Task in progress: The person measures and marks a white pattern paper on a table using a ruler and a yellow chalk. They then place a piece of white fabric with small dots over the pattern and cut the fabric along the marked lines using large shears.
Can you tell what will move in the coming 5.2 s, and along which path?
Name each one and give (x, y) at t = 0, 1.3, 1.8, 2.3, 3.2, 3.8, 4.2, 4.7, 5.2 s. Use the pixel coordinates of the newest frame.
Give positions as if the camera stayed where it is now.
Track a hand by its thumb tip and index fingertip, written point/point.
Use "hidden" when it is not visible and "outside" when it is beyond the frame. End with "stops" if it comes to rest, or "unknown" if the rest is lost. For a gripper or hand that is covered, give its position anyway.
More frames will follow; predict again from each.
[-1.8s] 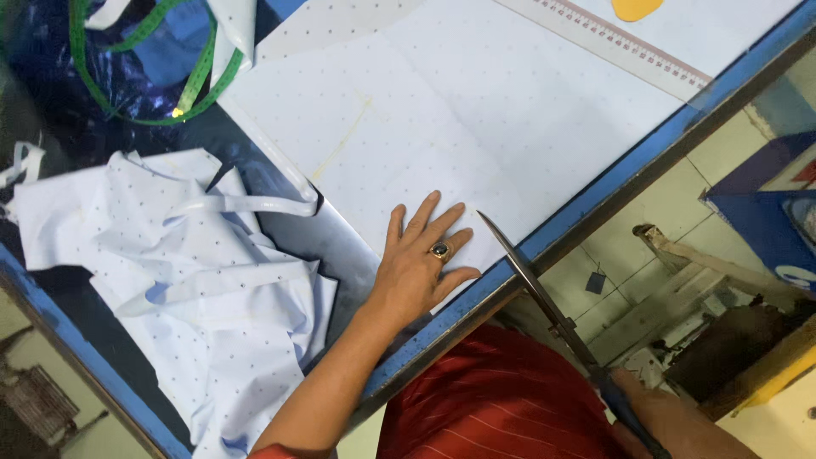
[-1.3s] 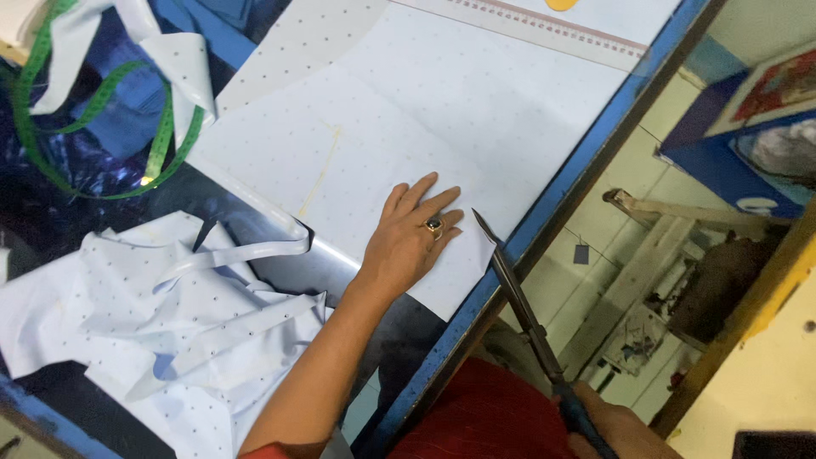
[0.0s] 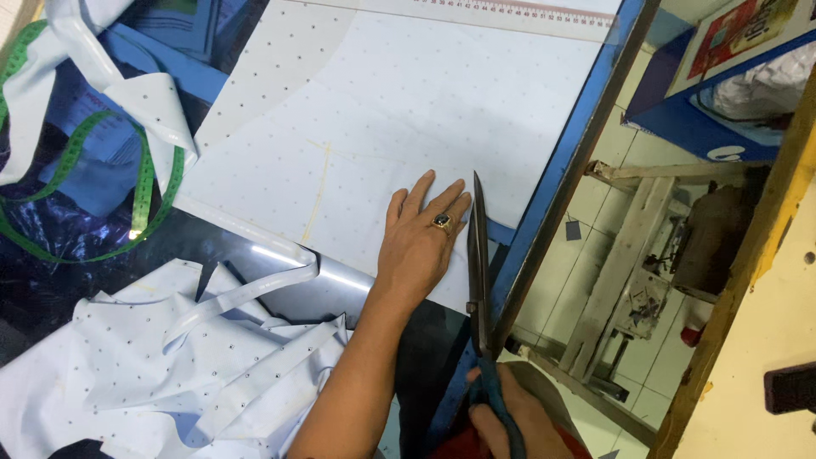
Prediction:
large tailor's shears: (481, 310) (577, 189) (567, 188) (518, 177) (482, 145) (384, 57) (384, 46) (390, 39) (397, 64)
left hand: (459, 226)/(470, 203) (481, 211)/(414, 186) (487, 213)/(396, 186) (486, 215)/(394, 189) (481, 210)/(393, 192) (410, 176)/(352, 190) (408, 172)/(345, 187) stops
right hand: (475, 407)/(464, 382) (686, 217)/(641, 200) (681, 217)/(632, 190) (609, 215)/(573, 193) (602, 150)/(549, 134) outside/(401, 3) outside outside outside

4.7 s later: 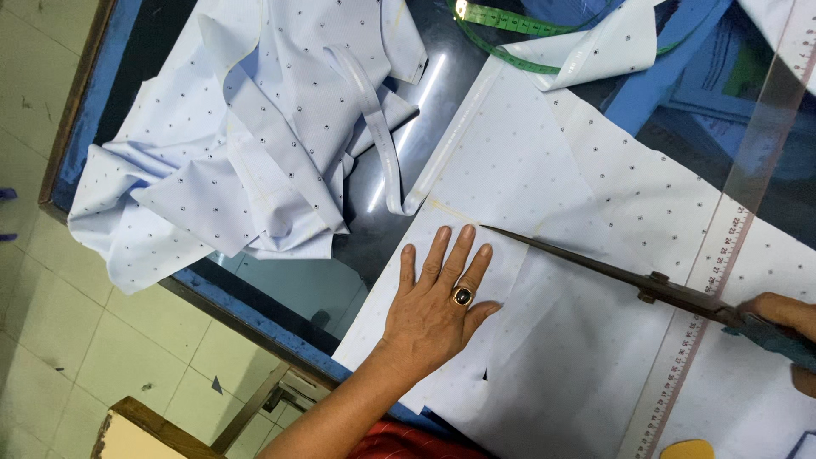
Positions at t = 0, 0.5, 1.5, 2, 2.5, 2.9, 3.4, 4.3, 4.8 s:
large tailor's shears: (655, 288) (625, 295) (602, 244) (604, 341) (606, 425) outside outside outside outside
small white dotted fabric piece: hidden hidden (408, 323) (408, 323) (418, 294) (436, 359) (440, 402) (457, 274) (449, 269)
large white dotted fabric sheet: (625, 338) (625, 338) (650, 307) (683, 324) (713, 339) (736, 350) (777, 372) (782, 379) (782, 379)
left hand: (500, 314)/(490, 255) (501, 313)/(488, 253) (495, 311)/(478, 251) (477, 307)/(473, 246) (470, 323)/(459, 300) (448, 382)/(447, 381) (389, 343)/(361, 309) (456, 210)/(450, 196) (408, 374)/(410, 360)
right hand: (776, 351)/(731, 315) (742, 386)/(695, 345) (633, 354)/(627, 342) unknown

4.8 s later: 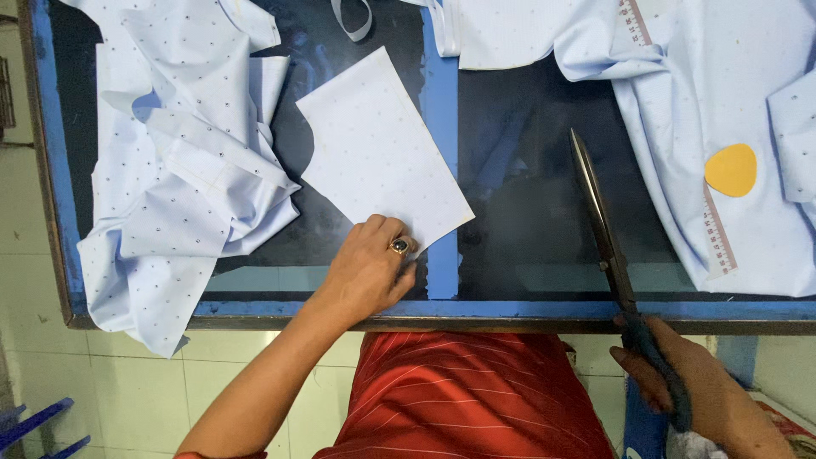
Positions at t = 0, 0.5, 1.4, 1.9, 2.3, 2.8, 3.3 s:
large tailor's shears: (616, 266) (599, 273) (542, 224) (533, 198) (526, 202) outside outside
small white dotted fabric piece: (383, 156) (386, 201) (388, 211) (389, 204) (394, 208) (393, 194) (403, 204)
left hand: (414, 271)/(407, 257) (407, 252)/(396, 244) (403, 150)/(413, 134) (406, 153)/(415, 146) (398, 152)/(413, 144) (485, 163)/(483, 149) (719, 187)/(702, 148)
right hand: (615, 355)/(616, 339) (603, 371)/(614, 378) (595, 302)/(566, 293) (576, 282)/(588, 275) (545, 293)/(539, 274) (790, 369)/(785, 397) outside

